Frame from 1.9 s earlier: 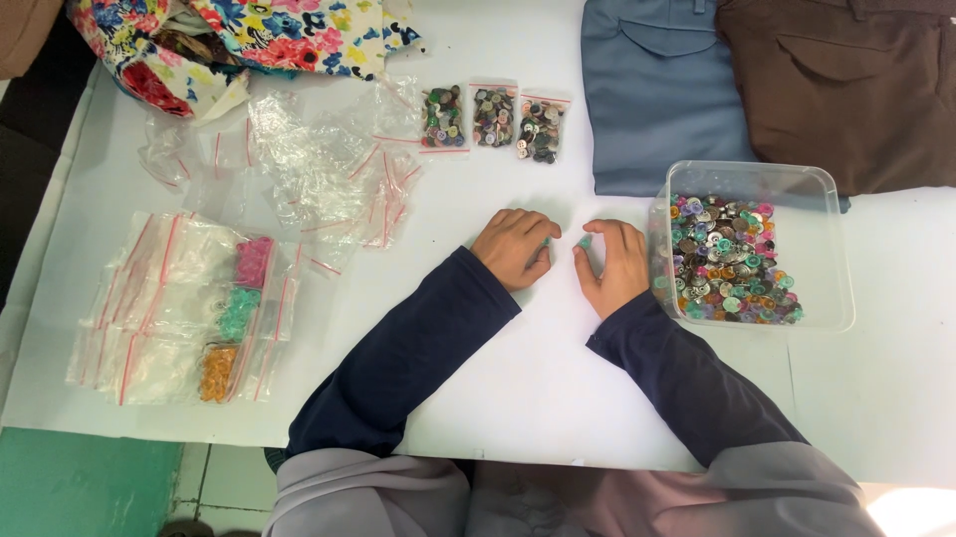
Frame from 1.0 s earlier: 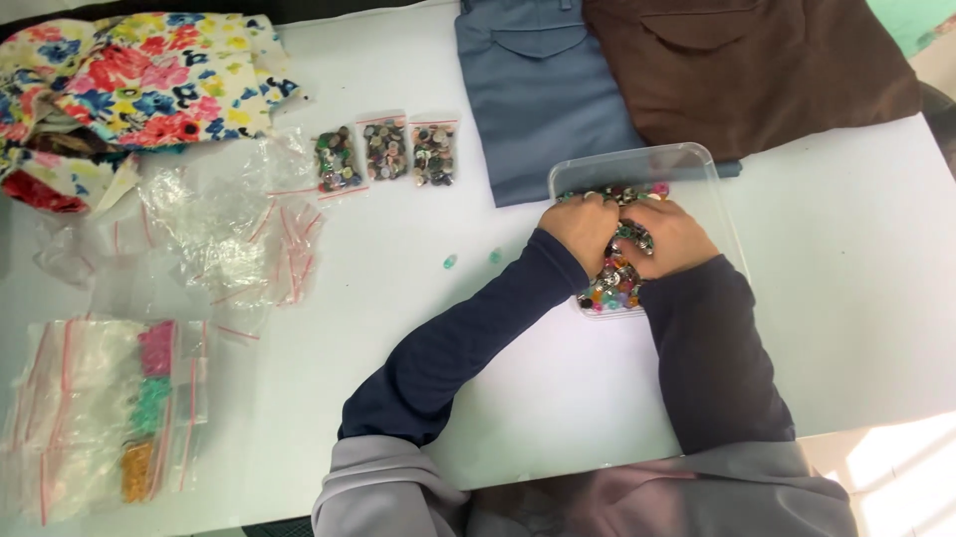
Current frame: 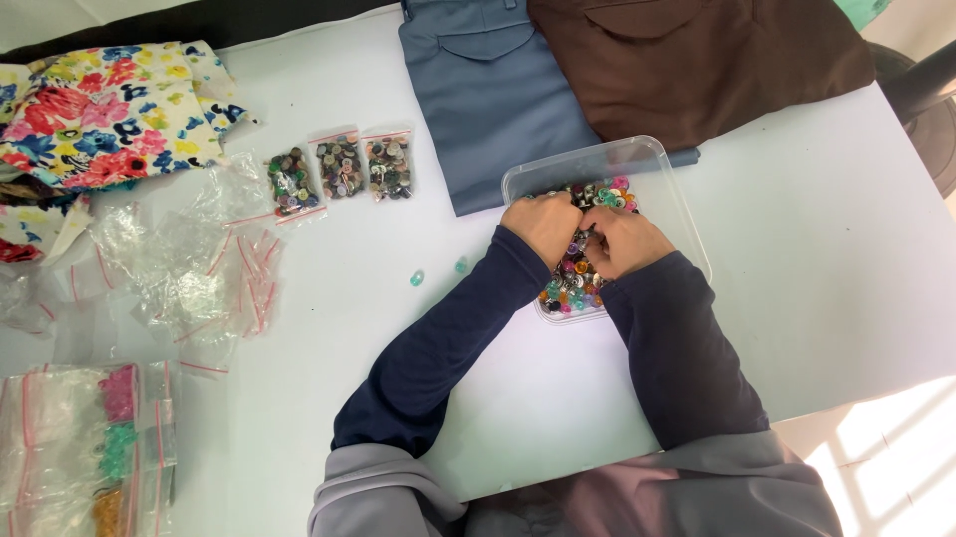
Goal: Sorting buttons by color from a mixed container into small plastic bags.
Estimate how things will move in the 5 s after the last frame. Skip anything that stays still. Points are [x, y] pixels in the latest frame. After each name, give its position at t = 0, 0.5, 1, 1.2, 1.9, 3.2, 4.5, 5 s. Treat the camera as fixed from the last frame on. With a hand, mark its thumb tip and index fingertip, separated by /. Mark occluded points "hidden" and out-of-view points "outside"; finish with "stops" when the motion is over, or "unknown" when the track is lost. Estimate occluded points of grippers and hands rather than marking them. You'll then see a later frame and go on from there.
translucent teal button: hidden [468, 229] [364, 295] [348, 302] [346, 297] hidden [341, 300] [341, 300]
left hand: [562, 222]/[558, 230] [471, 235]/[469, 227] [361, 304]/[358, 292] [350, 304]/[352, 300] [348, 298]/[349, 282] [350, 315]/[344, 290] [554, 207]/[553, 210] [562, 203]/[562, 203]
right hand: [592, 242]/[585, 228] [546, 247]/[531, 237] [403, 326]/[388, 321] [376, 297]/[362, 285] [370, 294]/[362, 286] [397, 334]/[384, 315] [606, 227]/[593, 215] [588, 274]/[586, 251]

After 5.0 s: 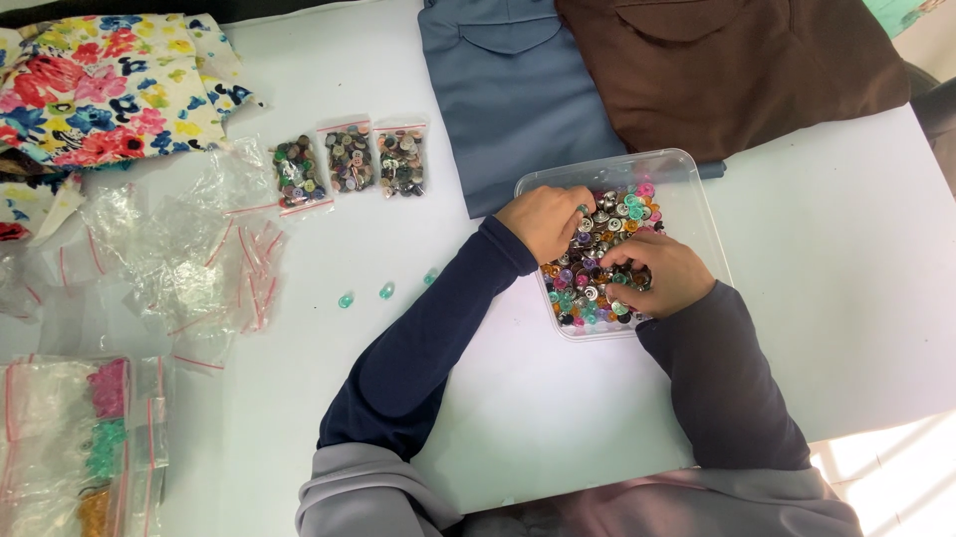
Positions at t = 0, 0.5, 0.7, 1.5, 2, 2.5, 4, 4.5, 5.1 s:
left hand: [584, 212]/[584, 212] [612, 243]/[599, 233] [564, 273]/[556, 269] [421, 306]/[420, 299] [421, 316]/[414, 303] [558, 262]/[559, 263] [563, 229]/[559, 243] [464, 262]/[443, 276] [346, 340]/[340, 330]
right hand: [607, 287]/[606, 263] [648, 228]/[628, 218] [684, 230]/[671, 210] [454, 300]/[455, 290] [442, 318]/[443, 298] [614, 287]/[613, 260] [614, 256]/[600, 242] [628, 223]/[621, 211] [369, 332]/[367, 334]

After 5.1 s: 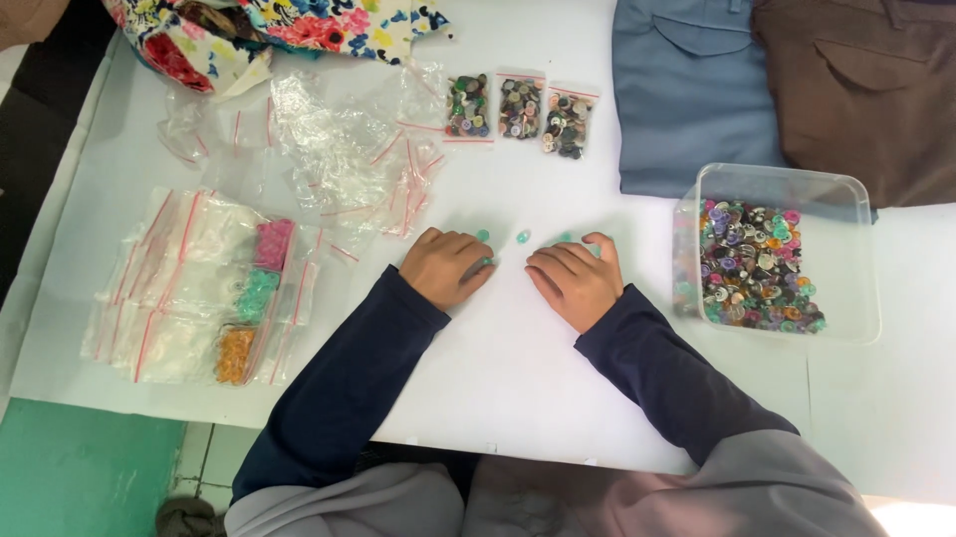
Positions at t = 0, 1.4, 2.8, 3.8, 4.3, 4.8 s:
left hand: [491, 267]/[489, 257] [496, 256]/[507, 233] [713, 279]/[700, 282] [707, 279]/[703, 275] [778, 246]/[759, 239] [482, 241]/[485, 223]
right hand: [533, 261]/[533, 262] [565, 273]/[563, 258] [729, 321]/[724, 305] [707, 313]/[729, 308] [783, 243]/[789, 227] [564, 294]/[556, 292]

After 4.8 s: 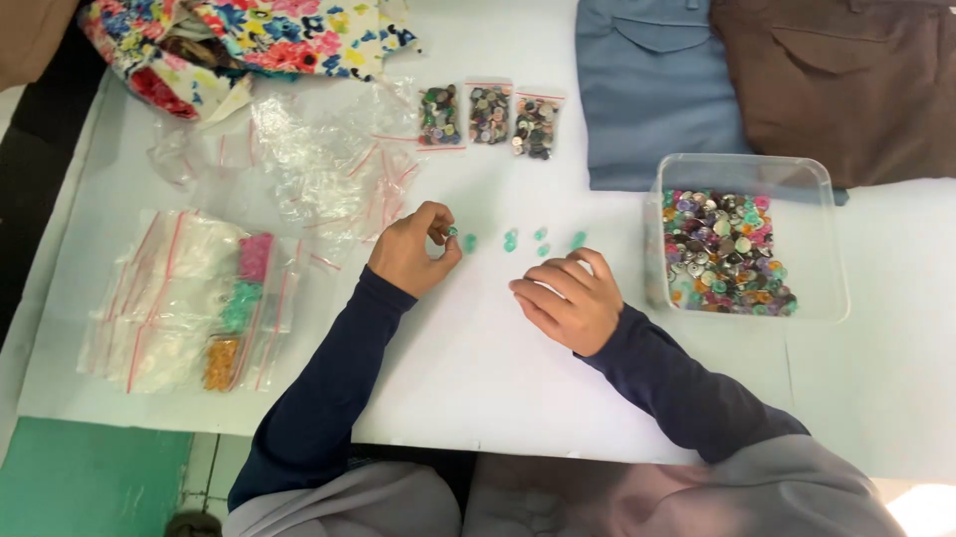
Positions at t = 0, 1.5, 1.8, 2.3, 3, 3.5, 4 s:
small clear zip bag with red seal: hidden [372, 218] [426, 271] [429, 271] [385, 240] [417, 274] [408, 261]
left hand: [451, 241]/[450, 224] [407, 239]/[371, 197] [456, 281]/[428, 235] [453, 276]/[428, 230] [363, 213]/[402, 199] [409, 253]/[450, 249] [386, 230]/[443, 223]
right hand: [521, 286]/[513, 285] [449, 241]/[442, 226] [437, 282]/[441, 259] [447, 276]/[441, 274] [436, 247]/[421, 240] [436, 232]/[424, 218] [466, 249]/[456, 234]

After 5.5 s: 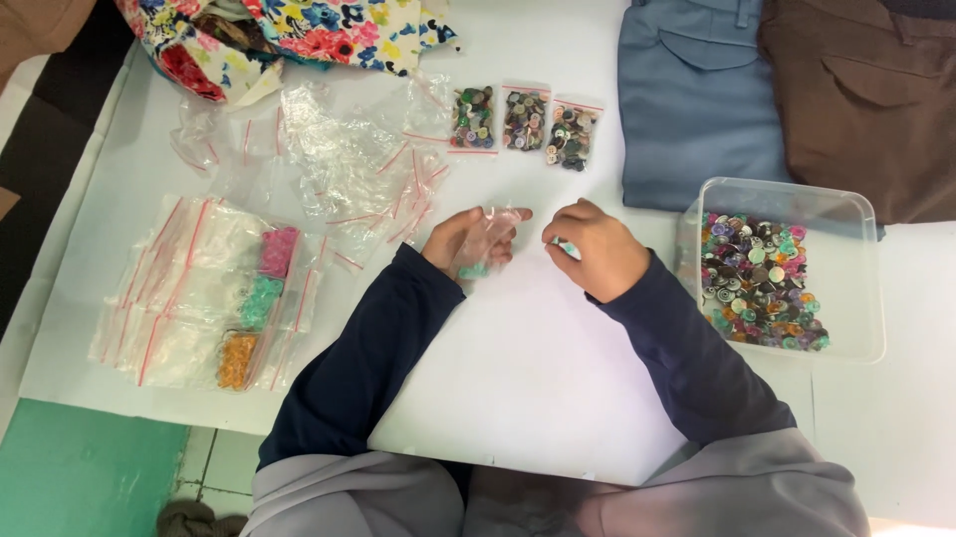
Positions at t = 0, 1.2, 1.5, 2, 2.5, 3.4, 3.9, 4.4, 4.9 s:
small clear zip bag with red seal: [485, 243] [504, 245] [510, 264] [508, 251] [512, 267] [537, 226] [546, 215] [555, 214] [554, 218]
left hand: [477, 208]/[518, 222] [500, 207]/[545, 218] [518, 240]/[546, 245] [504, 212]/[549, 219] [523, 243]/[551, 249] [499, 194]/[536, 196] [539, 249]/[535, 233] [545, 256]/[541, 239] [548, 258]/[537, 233]
right hand: [550, 246]/[548, 242] [576, 238]/[574, 229] [544, 251]/[535, 237] [602, 262]/[601, 255] [544, 244]/[540, 234] [531, 231]/[537, 217] [549, 239]/[544, 219] stops

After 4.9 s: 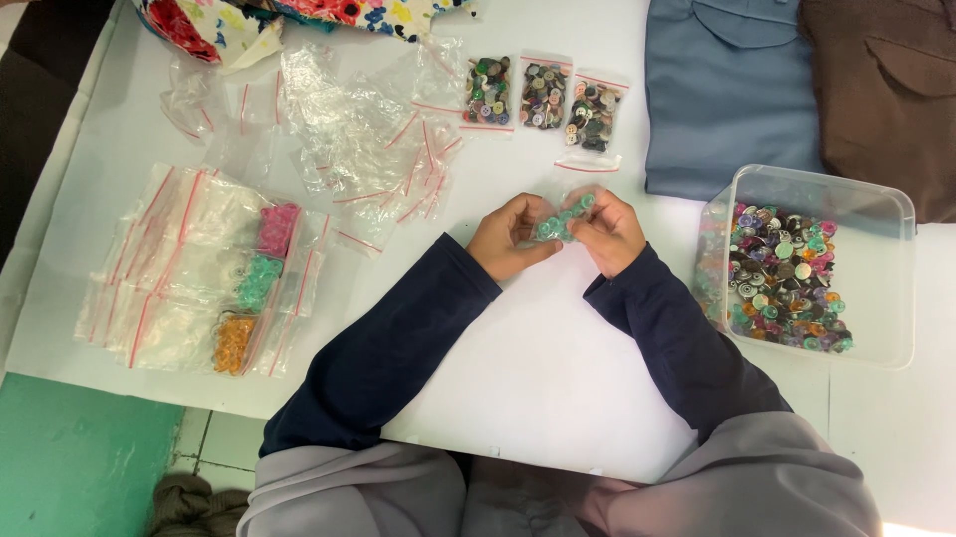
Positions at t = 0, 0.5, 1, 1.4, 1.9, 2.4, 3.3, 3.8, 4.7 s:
small clear zip bag with red seal: [571, 201] [564, 197] [550, 204] [554, 196] [552, 203] [553, 202] [559, 199] [570, 196] [573, 209]
left hand: [563, 244]/[553, 216] [551, 221]/[547, 222] [555, 241]/[542, 230] [563, 240]/[551, 227] [557, 244]/[546, 223] [552, 229]/[549, 216] [551, 225]/[546, 220] [549, 215]/[547, 206] [546, 215]/[545, 208]

